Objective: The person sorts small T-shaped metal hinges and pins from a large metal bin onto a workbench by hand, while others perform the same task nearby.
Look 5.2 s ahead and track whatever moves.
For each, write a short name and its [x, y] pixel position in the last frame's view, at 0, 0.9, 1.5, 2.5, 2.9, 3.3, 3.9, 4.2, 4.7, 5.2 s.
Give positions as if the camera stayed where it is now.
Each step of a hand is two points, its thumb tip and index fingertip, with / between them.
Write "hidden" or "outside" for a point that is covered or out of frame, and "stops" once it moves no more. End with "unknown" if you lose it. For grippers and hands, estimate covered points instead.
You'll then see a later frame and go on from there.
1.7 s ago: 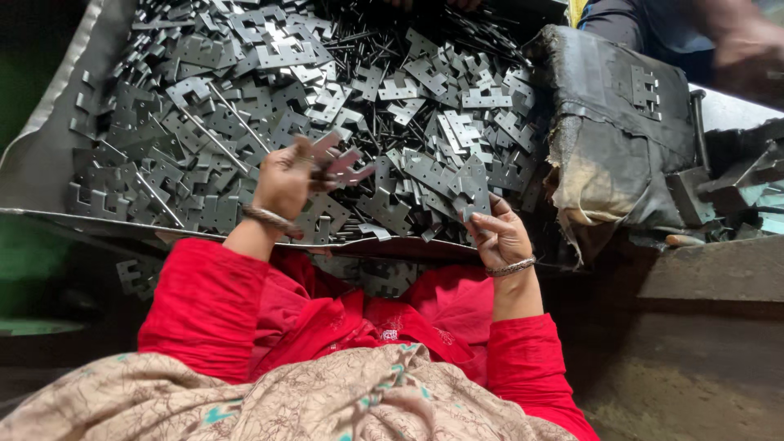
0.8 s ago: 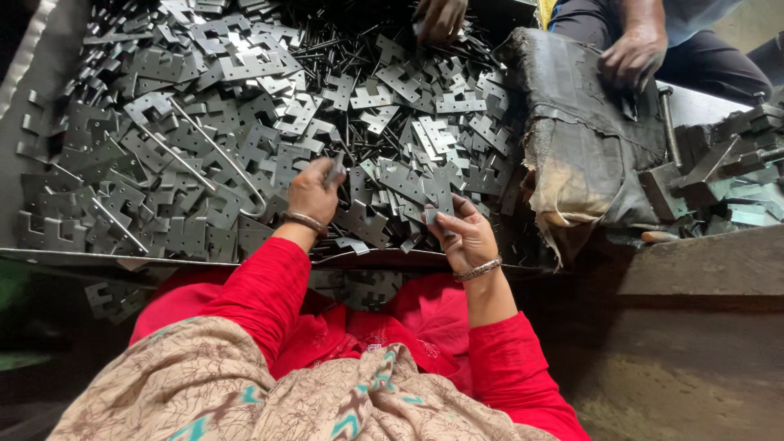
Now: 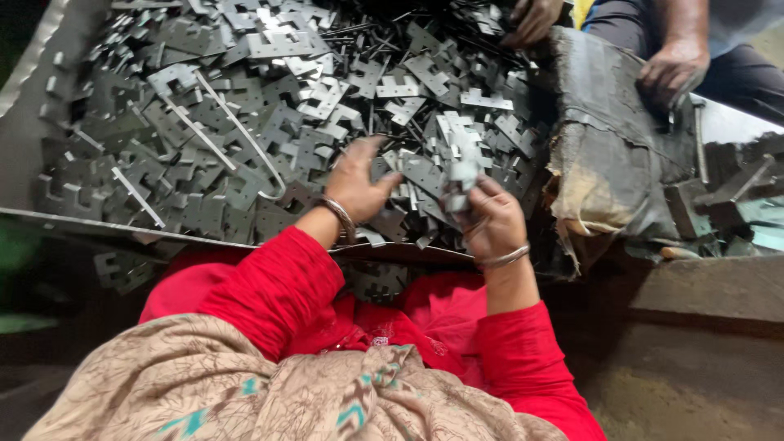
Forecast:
notched steel hinge leaf: [462, 178] [617, 175] [617, 175] [617, 175] [617, 175] [617, 175] [617, 175] [617, 175] hidden hidden
notched steel hinge leaf: [464, 181] [625, 176] [625, 176] [625, 176] [625, 176] [625, 176] [625, 176] [625, 176] hidden hidden
notched steel hinge leaf: hidden hidden [299, 97] [327, 162] [365, 221] [433, 207] [622, 126] [593, 100] [605, 94] [605, 124]
notched steel hinge leaf: hidden hidden [377, 221] [457, 197] [379, 203] [436, 207] [622, 130] [594, 104] [606, 97] [614, 125]
notched steel hinge leaf: hidden hidden hidden hidden hidden hidden [279, 188] [300, 167] [278, 153] [287, 143]
left hand: [394, 173]/[378, 140] [385, 179]/[369, 156] [323, 109]/[323, 91] [299, 124]/[304, 124] [353, 178]/[384, 177] [379, 221]/[373, 193] [246, 199]/[251, 182] [259, 174]/[258, 161] [235, 184]/[228, 151] [279, 151]/[287, 133]
right hand: [476, 189]/[469, 168] [390, 224]/[392, 200] [410, 214]/[403, 195] [467, 209]/[470, 187] [405, 217]/[405, 186] [449, 217]/[437, 188] [591, 161]/[619, 132] [572, 136]/[582, 100] [574, 129]/[590, 95] [531, 124]/[542, 100]

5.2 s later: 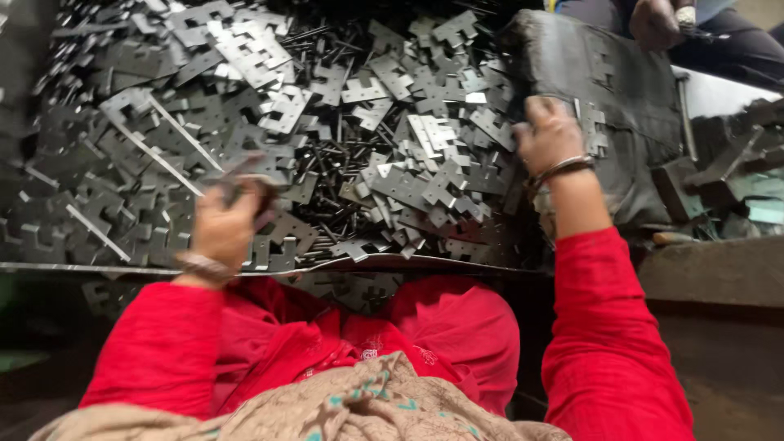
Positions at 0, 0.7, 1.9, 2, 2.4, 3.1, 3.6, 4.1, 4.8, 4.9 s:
notched steel hinge leaf: [250, 181] [341, 155] [609, 129] [652, 111] [613, 152] [613, 152] [613, 152] hidden hidden hidden
notched steel hinge leaf: hidden [418, 177] [618, 130] [655, 115] [624, 153] [624, 153] [624, 153] hidden hidden hidden
notched steel hinge leaf: hidden hidden [286, 158] [289, 156] [335, 149] [334, 173] [302, 173] [385, 187] [604, 153] [604, 153]
notched steel hinge leaf: hidden hidden hidden hidden hidden [439, 191] [458, 191] [394, 182] [615, 154] [615, 154]
left hand: [256, 181]/[264, 161] [338, 155]/[342, 151] [300, 166]/[260, 149] [301, 167]/[267, 152] [322, 154]/[317, 146] [315, 179]/[322, 178] [296, 142]/[311, 145] [395, 198]/[398, 189] [312, 163]/[310, 154] [323, 184]/[314, 172]
right hand: [522, 127]/[532, 101] [434, 170]/[434, 159] [597, 150]/[620, 120] [631, 144]/[662, 111] [446, 179]/[467, 163] [462, 175]/[456, 173] [476, 172]/[469, 161] [412, 214]/[405, 169] [519, 152]/[535, 122] [433, 173]/[452, 151]

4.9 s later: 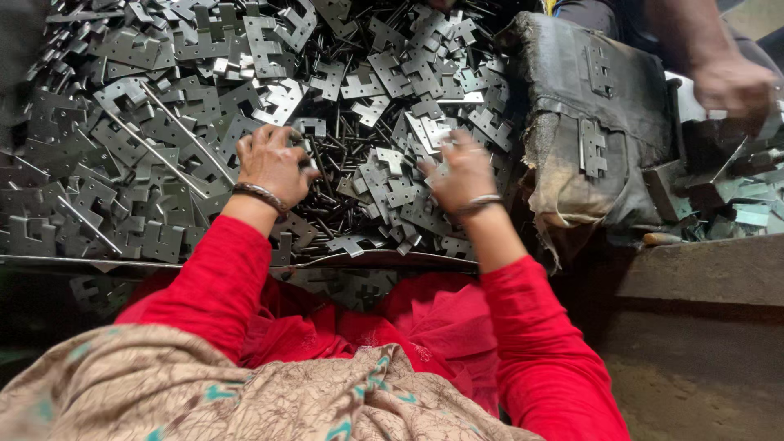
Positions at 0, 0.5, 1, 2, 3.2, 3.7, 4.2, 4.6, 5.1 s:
notched steel hinge leaf: [301, 149] [241, 111] [262, 122] [579, 130] hidden hidden hidden hidden hidden
notched steel hinge leaf: hidden [387, 161] [449, 144] [582, 132] hidden hidden hidden hidden hidden
notched steel hinge leaf: hidden hidden hidden hidden [197, 95] [306, 128] [290, 117] [352, 224] [600, 136]
notched steel hinge leaf: hidden hidden hidden hidden hidden [409, 208] [429, 189] [359, 217] [605, 136]
left hand: [311, 174]/[302, 163] [270, 113]/[263, 98] [281, 112]/[282, 114] [289, 212]/[294, 177] [245, 114]/[219, 41] [291, 139]/[294, 132] [299, 126]/[304, 124] [331, 186]/[367, 183] [280, 189]/[250, 167]
right hand: [422, 165]/[441, 144] [361, 193]/[370, 174] [458, 137]/[453, 131] [564, 135]/[578, 110] [388, 167]/[387, 155] [451, 179]/[450, 165] [444, 201]/[441, 177] [381, 237]/[379, 205] [585, 150]/[606, 122]

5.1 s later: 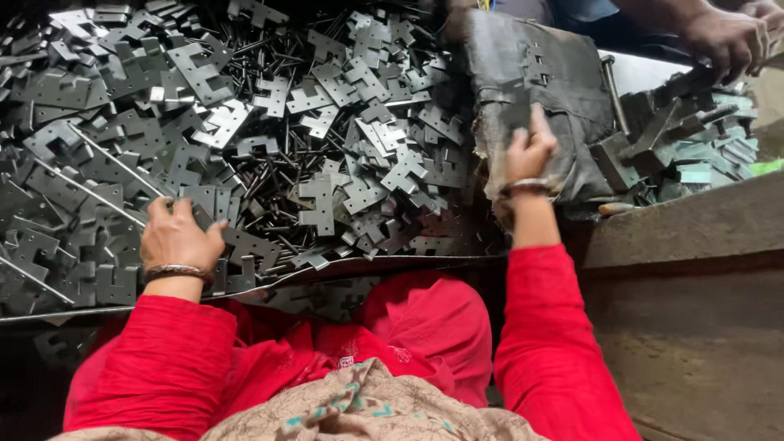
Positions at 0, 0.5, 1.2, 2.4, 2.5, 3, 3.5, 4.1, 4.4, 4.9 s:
notched steel hinge leaf: [527, 116] [525, 133] [525, 133] [525, 133] [525, 133] [525, 133] hidden hidden hidden hidden
notched steel hinge leaf: [196, 206] [193, 203] [230, 171] [227, 254] [257, 227] [550, 113] [526, 141] stops
notched steel hinge leaf: hidden [389, 168] [390, 159] [234, 255] [258, 230] [553, 116] [532, 140] stops
notched steel hinge leaf: hidden hidden hidden hidden hidden hidden [259, 206] [154, 167] [242, 157] [211, 177]
notched steel hinge leaf: hidden hidden hidden hidden hidden hidden hidden [366, 204] [377, 214] [390, 199]
left hand: [226, 218]/[190, 201] [204, 211]/[196, 202] [266, 171]/[245, 166] [271, 212]/[311, 226] [297, 233]/[301, 213] [251, 258]/[249, 237] [255, 216]/[258, 216] [206, 174]/[184, 122] [267, 172]/[248, 165] [239, 157]/[252, 156]
right hand: [519, 132]/[533, 102] [389, 183]/[394, 151] [390, 165]/[399, 153] [307, 264]/[276, 237] [324, 234]/[309, 202] [546, 140]/[557, 110] [381, 206]/[352, 178] [365, 203]/[371, 191] [392, 197]/[400, 187] [407, 199]/[414, 181]

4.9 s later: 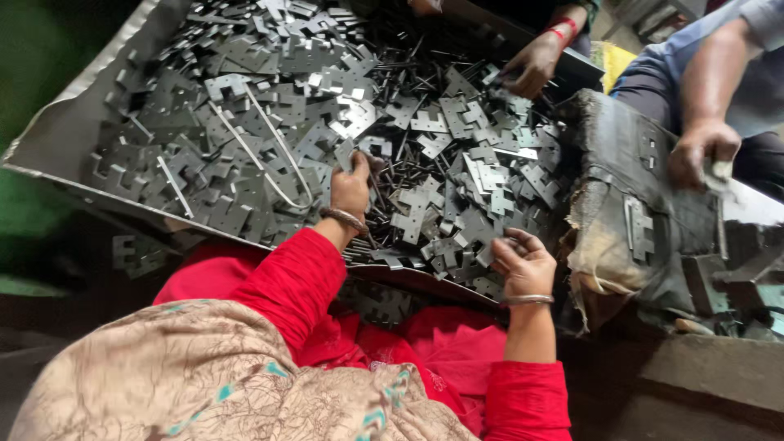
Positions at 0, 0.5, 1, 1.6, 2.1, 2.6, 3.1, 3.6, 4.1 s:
notched steel hinge leaf: [349, 157] [409, 220] [475, 230] [642, 208] [652, 227] hidden hidden hidden hidden
notched steel hinge leaf: [490, 235] [416, 225] [479, 232] [645, 210] [662, 229] hidden hidden hidden hidden
notched steel hinge leaf: hidden hidden hidden [335, 141] [317, 115] [363, 160] [373, 221] [493, 219] [644, 218]
notched steel hinge leaf: [413, 213] [413, 213] [413, 213] [413, 213] [434, 199] [479, 223] [461, 223] [499, 222] [651, 221]
left hand: [365, 149]/[375, 152] [418, 213]/[430, 222] [324, 187]/[302, 161] [336, 131]/[329, 136] [344, 136]/[333, 78] [347, 172]/[349, 163] [370, 194]/[386, 185] [370, 206]/[357, 168] [344, 213]/[328, 165]
right hand: [495, 241]/[506, 228] [427, 255]/[428, 223] [480, 245]/[471, 223] [621, 218]/[647, 192] [430, 232]/[428, 207] [493, 225]/[488, 216] [460, 228]/[480, 186] [499, 240]/[506, 210] [606, 216]/[637, 193]

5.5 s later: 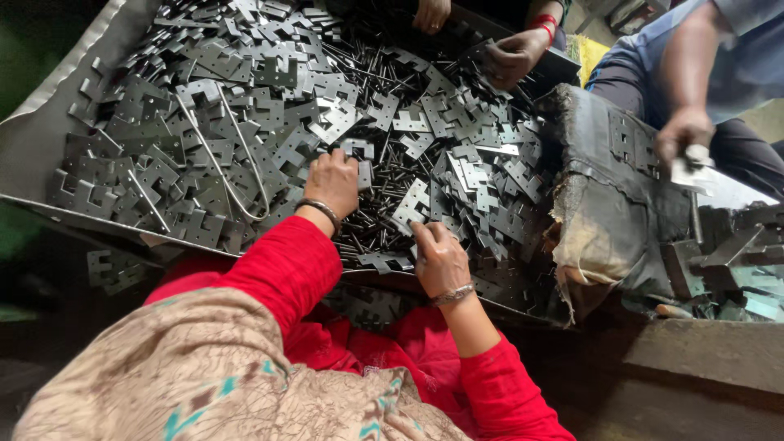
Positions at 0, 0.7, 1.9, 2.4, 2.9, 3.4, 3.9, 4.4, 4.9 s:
notched steel hinge leaf: [359, 173] [356, 196] [630, 210] [619, 226] stops
notched steel hinge leaf: hidden [473, 220] [633, 212] [628, 228] stops
notched steel hinge leaf: hidden hidden [323, 172] [333, 192] [385, 190] [361, 178] [375, 233] [380, 246] [369, 242]
notched steel hinge leaf: hidden hidden hidden [422, 201] [466, 211] [478, 218] [408, 233] [403, 248] [383, 253]
left hand: [343, 180]/[346, 172] [373, 183]/[381, 180] [328, 214]/[316, 166] [346, 177]/[345, 171] [370, 182]/[378, 179] [368, 153]/[376, 153] [382, 212]/[404, 218] [380, 232]/[413, 231] [364, 227]/[385, 235]
right hand: [423, 247]/[412, 222] [477, 222]/[482, 204] [628, 226]/[648, 200] [391, 242]/[400, 210] [496, 217]/[497, 206] [493, 248]/[496, 227] [403, 279]/[396, 258] [401, 312]/[391, 301] [385, 301]/[383, 253]

